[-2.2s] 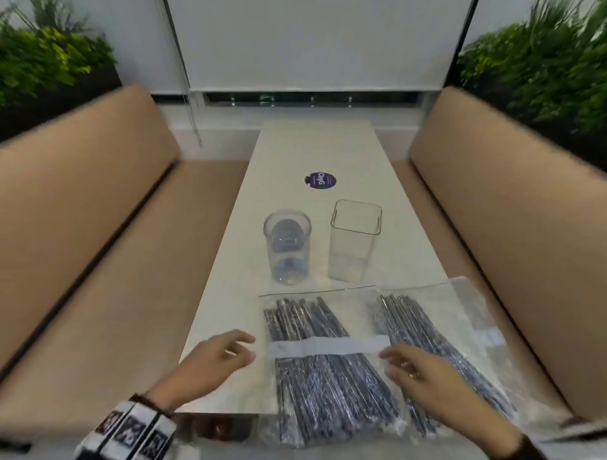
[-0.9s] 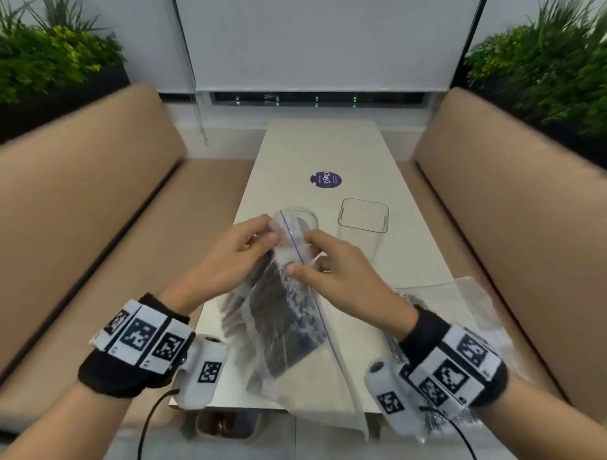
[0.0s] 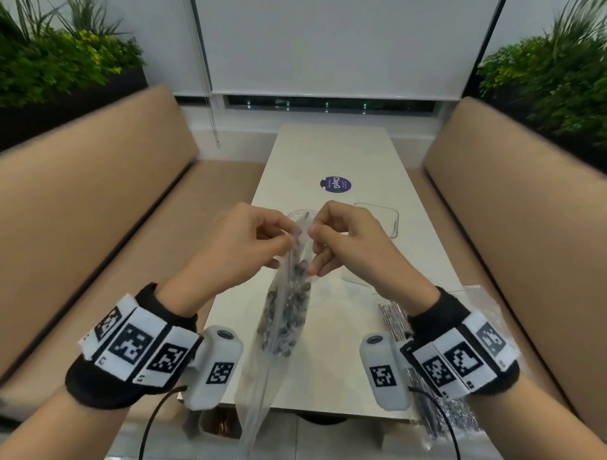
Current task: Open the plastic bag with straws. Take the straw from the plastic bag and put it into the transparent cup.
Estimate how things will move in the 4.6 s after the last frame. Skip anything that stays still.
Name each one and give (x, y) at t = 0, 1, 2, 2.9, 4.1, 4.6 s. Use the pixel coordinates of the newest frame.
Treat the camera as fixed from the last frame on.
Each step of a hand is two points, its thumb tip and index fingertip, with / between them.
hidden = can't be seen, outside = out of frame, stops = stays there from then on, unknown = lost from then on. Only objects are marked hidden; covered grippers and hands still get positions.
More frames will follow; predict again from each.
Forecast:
clear zip bag of thick straws: (283, 313) (279, 322) (276, 330) (290, 297) (300, 324) (289, 305)
left hand: (292, 240)/(302, 236) (295, 241)/(312, 248) (253, 306)/(276, 246) (290, 293)/(263, 255) (251, 372)/(267, 287) (294, 316)/(274, 262)
right hand: (315, 229)/(318, 240) (311, 262)/(309, 255) (361, 293)/(342, 289) (318, 282)/(322, 261) (348, 302)/(338, 300) (349, 282)/(347, 260)

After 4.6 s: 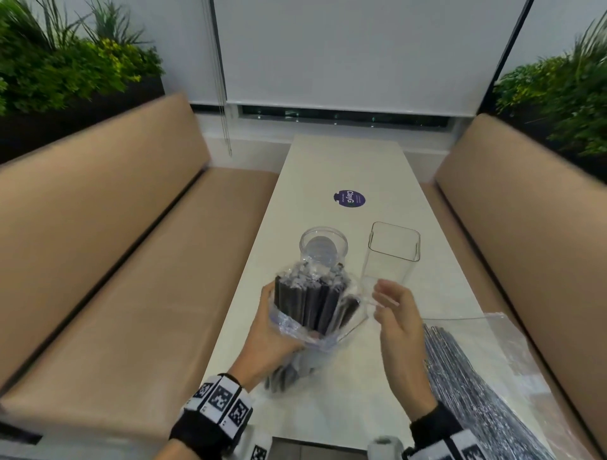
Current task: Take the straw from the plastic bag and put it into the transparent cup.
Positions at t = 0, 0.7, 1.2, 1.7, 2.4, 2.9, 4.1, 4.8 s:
clear zip bag of thick straws: (309, 332) (316, 325) (352, 313) (350, 327) (342, 322) (342, 323) (347, 325) (344, 316)
bunch of wrapped black straws: hidden (348, 290) (397, 238) (406, 254) (440, 198) (428, 234) stops
bunch of wrapped black straws: hidden hidden hidden hidden hidden hidden (384, 266) (466, 155)
left hand: (313, 342)/(295, 285) (327, 314)/(308, 274) (351, 297)/(323, 241) (352, 316)/(326, 255) (342, 319)/(327, 292) (340, 319)/(326, 281) (337, 318)/(321, 261) (330, 312)/(320, 272)
right hand: (374, 311)/(371, 287) (338, 277)/(336, 268) (387, 218)/(387, 218) (383, 236)/(376, 249) (426, 168)/(426, 172) (430, 190)/(451, 177) (370, 248)/(374, 254) (484, 108)/(487, 109)

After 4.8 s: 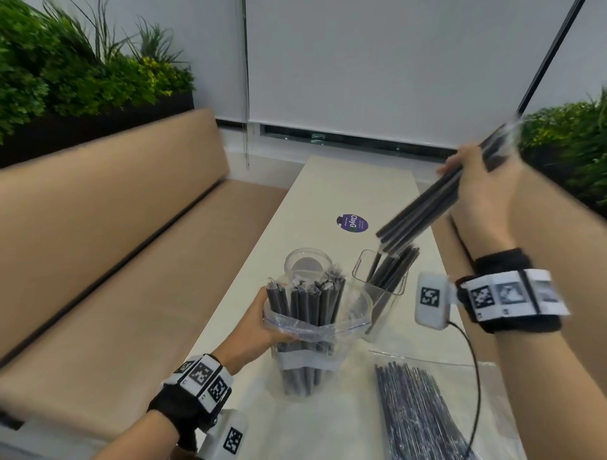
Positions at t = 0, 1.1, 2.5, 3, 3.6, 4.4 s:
clear zip bag of thick straws: (311, 343) (299, 333) (310, 336) stops
bunch of wrapped black straws: hidden hidden (347, 279) (381, 246) (415, 228) hidden
left hand: (298, 337)/(293, 294) (300, 330)/(282, 288) (311, 321)/(301, 277) (304, 322)/(291, 282) (300, 326)/(283, 287) (300, 328)/(277, 288)
right hand: (465, 147)/(468, 148) (324, 306)/(338, 288) (339, 269)/(336, 264) (393, 214)/(379, 220) (423, 196)/(435, 192) (381, 222)/(380, 219)

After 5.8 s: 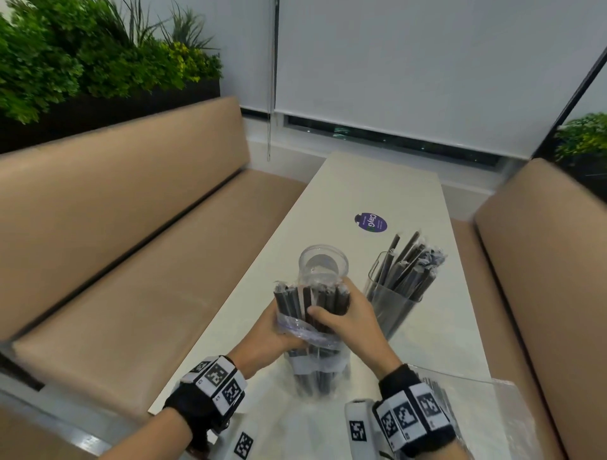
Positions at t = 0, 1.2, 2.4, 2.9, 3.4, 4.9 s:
clear zip bag of thick straws: (315, 353) (323, 344) (323, 340) (319, 338) (319, 334) (302, 379)
bunch of wrapped black straws: (327, 318) (420, 232) (395, 269) (400, 261) hidden hidden
bunch of wrapped black straws: hidden (302, 339) (304, 334) (301, 333) (304, 324) hidden
left hand: (314, 335)/(315, 305) (309, 339)/(304, 302) (308, 335)/(303, 300) (309, 340)/(308, 310) (316, 320)/(307, 288) unknown
right hand: (310, 309)/(319, 287) (426, 204)/(438, 199) (399, 235)/(393, 229) (408, 223)/(402, 225) (396, 230)/(387, 222) unknown

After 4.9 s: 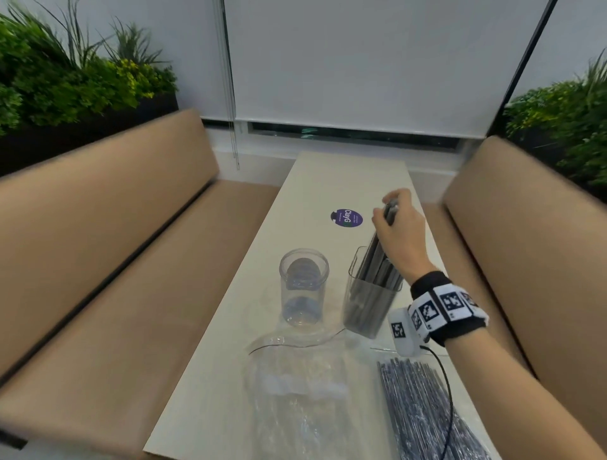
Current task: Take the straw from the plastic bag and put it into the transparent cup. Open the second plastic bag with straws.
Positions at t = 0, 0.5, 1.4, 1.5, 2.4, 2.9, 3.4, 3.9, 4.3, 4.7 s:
clear zip bag of thick straws: (300, 394) (300, 394) (300, 394) (300, 394) (307, 398) (316, 402) (326, 406) (397, 412) (301, 396) (301, 396)
clear zip bag of thin straws: (427, 408) (427, 408) (427, 408) (427, 408) (538, 423) (327, 352) (151, 299) (197, 316) (199, 348) (206, 317)

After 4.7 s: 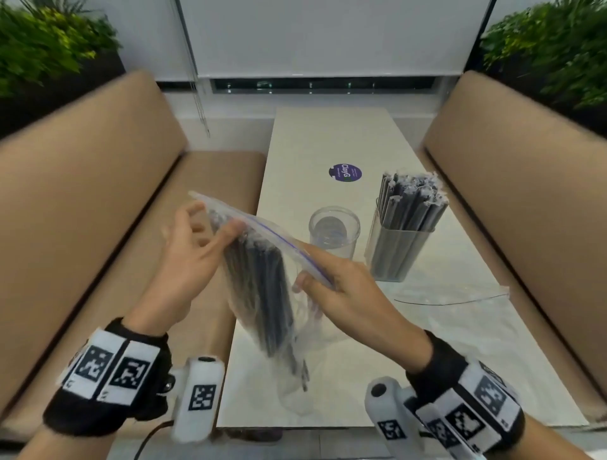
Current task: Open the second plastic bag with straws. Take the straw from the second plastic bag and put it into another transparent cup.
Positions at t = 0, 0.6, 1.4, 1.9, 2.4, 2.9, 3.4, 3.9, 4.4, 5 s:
clear zip bag of thin straws: (270, 289) (248, 342) (248, 323) (287, 343) (302, 346) (293, 337) (275, 310) (278, 336) (286, 339) (303, 314)
left hand: (245, 216)/(222, 209) (240, 229)/(222, 220) (248, 294)/(254, 299) (284, 280)/(286, 285) (285, 270)/(291, 284) (247, 288)/(258, 298) (224, 314)/(240, 279) (216, 352)/(242, 289) (258, 367)/(248, 262) (306, 360)/(276, 263)
right hand: (301, 275)/(275, 234) (285, 287)/(260, 243) (318, 250)/(332, 238) (289, 284)/(287, 294) (288, 286)/(288, 296) (326, 277)/(338, 288) (347, 272)/(335, 248) (351, 304)/(330, 312) (317, 278)/(293, 277) (299, 282)/(286, 286)

